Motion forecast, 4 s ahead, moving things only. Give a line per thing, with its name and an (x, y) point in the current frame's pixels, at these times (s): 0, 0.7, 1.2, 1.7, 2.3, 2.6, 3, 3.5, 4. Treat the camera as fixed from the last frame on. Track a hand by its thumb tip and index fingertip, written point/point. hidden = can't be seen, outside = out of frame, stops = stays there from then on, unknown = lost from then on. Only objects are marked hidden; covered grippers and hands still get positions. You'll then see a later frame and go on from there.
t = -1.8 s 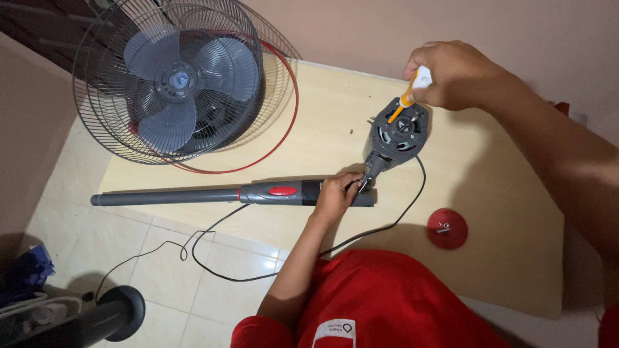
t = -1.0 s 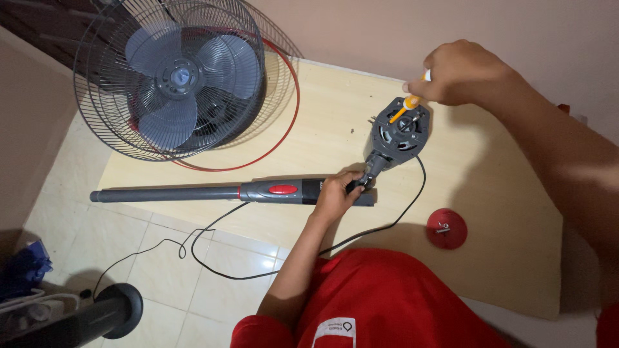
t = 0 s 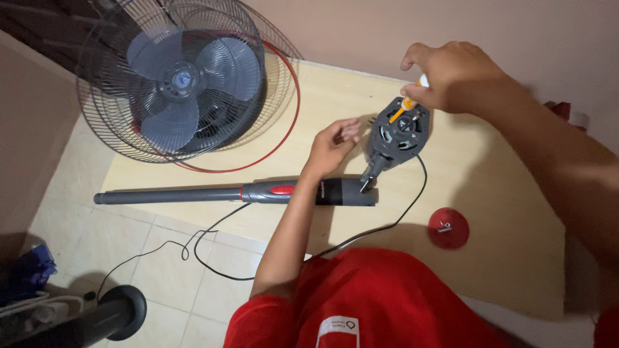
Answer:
yellow and white screwdriver: (409, 102) (411, 93) (408, 95) (405, 92) (407, 92) (404, 91) (405, 90) (405, 92) (409, 88)
left hand: (357, 139)/(357, 119) (415, 100)/(415, 81) (408, 109)/(420, 93) (417, 105)/(399, 89) (403, 100)/(416, 85) (411, 100)/(397, 84) (401, 102)/(415, 80) (406, 104)/(403, 91) (402, 102)/(411, 85)
right hand: (409, 93)/(411, 66) (409, 84)/(439, 60) (419, 102)/(408, 82) (405, 82)/(432, 67) (416, 88)/(406, 65) (400, 85)/(424, 59) (414, 86)/(408, 61) (400, 83)/(418, 64) (410, 88)/(406, 58)

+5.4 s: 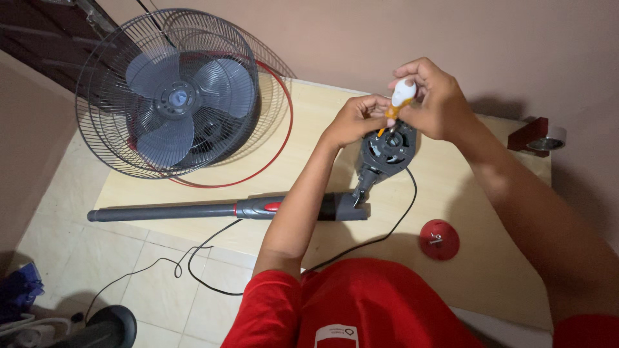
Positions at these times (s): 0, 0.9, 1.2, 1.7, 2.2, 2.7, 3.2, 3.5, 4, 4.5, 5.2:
left hand: (391, 124)/(395, 109) (393, 128)/(387, 111) (378, 129)/(390, 109) (367, 145)/(376, 133) (367, 145)/(371, 136) (367, 145)/(378, 133) (367, 145)/(377, 133) (366, 146)/(376, 135) (366, 146)/(377, 135) (382, 128)/(392, 121) (381, 126)/(386, 118)
right hand: (392, 107)/(397, 75) (387, 106)/(398, 82) (401, 106)/(396, 85) (418, 107)/(403, 102) (420, 107)/(404, 98) (419, 106)/(402, 99) (419, 106)/(401, 98) (417, 105)/(401, 98) (416, 106)/(401, 99) (388, 97)/(390, 83) (384, 109)/(387, 87)

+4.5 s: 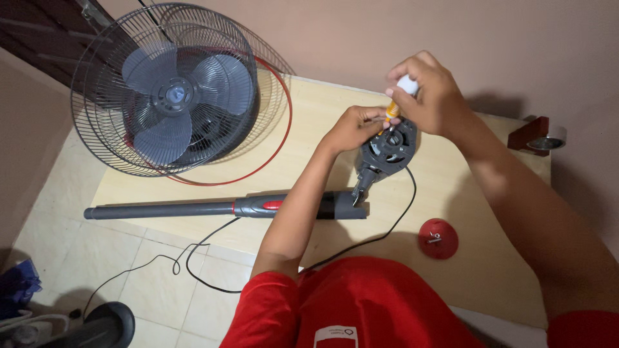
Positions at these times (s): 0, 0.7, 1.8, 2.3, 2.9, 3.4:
yellow and white screwdriver: (395, 107) (390, 104) (403, 109) (464, 107) (465, 171) (448, 185)
gray fan motor housing: (390, 146) (390, 146) (390, 146) (398, 142) stops
left hand: (387, 125)/(397, 117) (386, 123)/(391, 115) (399, 127)/(396, 109) (399, 179)/(380, 114) (396, 177)/(378, 112) (395, 173)/(379, 117)
right hand: (394, 93)/(396, 78) (390, 105)/(393, 83) (397, 100)/(406, 80) (474, 80)/(490, 67) (488, 143)/(487, 147) (473, 168)/(467, 166)

